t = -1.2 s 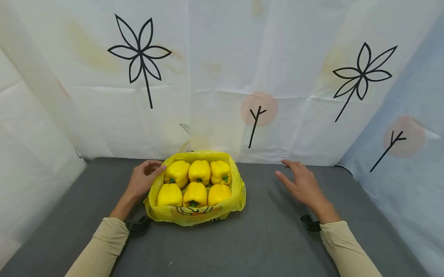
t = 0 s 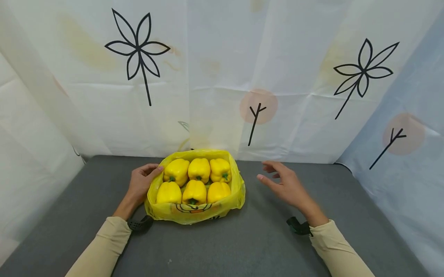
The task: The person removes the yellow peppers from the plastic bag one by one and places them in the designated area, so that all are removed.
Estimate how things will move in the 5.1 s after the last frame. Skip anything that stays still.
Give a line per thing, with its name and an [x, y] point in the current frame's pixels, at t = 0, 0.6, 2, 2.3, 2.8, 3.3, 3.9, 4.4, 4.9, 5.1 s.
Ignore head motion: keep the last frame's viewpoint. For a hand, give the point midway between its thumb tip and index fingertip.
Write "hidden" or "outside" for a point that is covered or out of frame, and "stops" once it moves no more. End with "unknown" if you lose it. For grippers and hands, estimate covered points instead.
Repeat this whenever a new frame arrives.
yellow bell pepper: [219, 193] [219, 193] [219, 196] [219, 197] [219, 198] [221, 187] [236, 168] [250, 164] [257, 169] [258, 170]
right hand: [259, 170] [231, 167] [219, 193] [219, 195] [217, 198] [220, 186] [236, 167] [251, 160] [257, 164] [258, 166]

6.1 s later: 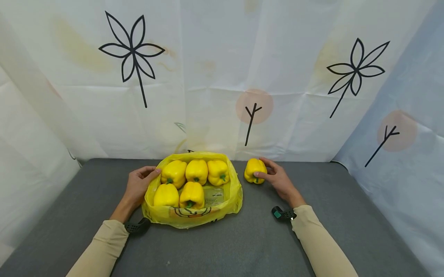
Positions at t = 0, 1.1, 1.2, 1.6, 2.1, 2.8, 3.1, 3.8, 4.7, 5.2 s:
right hand: [256, 165] [257, 165] [258, 165] [260, 161] [257, 159] [246, 158] [240, 160] [214, 168] [200, 180] [197, 186]

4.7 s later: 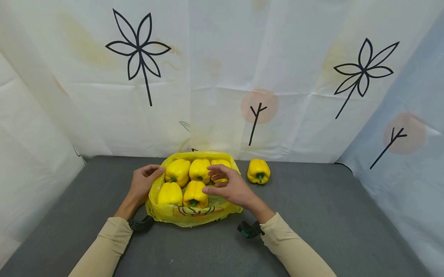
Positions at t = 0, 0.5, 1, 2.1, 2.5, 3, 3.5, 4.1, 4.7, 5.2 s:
yellow bell pepper: [195, 195] [195, 195] [195, 195] [195, 194] [196, 195] [198, 195] [203, 187] [221, 174] [242, 167] [257, 163]
right hand: [204, 179] [201, 185] [199, 190] [194, 192] [193, 193] [196, 192] [201, 184] [219, 173] [242, 165] [258, 161]

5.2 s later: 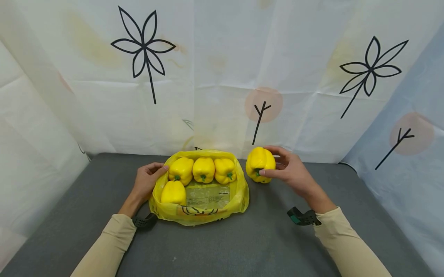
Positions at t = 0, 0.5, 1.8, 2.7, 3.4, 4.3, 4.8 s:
yellow bell pepper: [260, 162] [274, 157] [293, 151] [291, 163] [289, 167] stops
right hand: [261, 160] [275, 153] [295, 146] [293, 158] [291, 162] stops

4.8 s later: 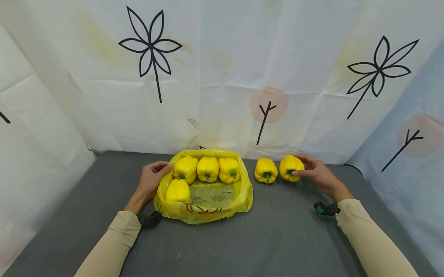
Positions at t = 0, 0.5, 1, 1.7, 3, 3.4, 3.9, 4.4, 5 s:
right hand: [293, 164] [291, 167] [290, 168] [288, 167] [288, 166] [289, 165] [294, 164] [300, 162] [306, 160]

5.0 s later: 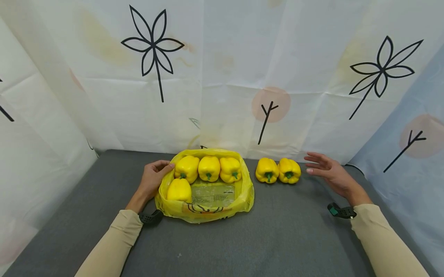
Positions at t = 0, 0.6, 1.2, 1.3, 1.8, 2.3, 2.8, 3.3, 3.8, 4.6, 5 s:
right hand: [308, 161] [311, 160] [305, 160] [303, 160] [288, 162] [275, 161] [266, 162] [259, 164] [247, 166] [221, 171] [209, 176]

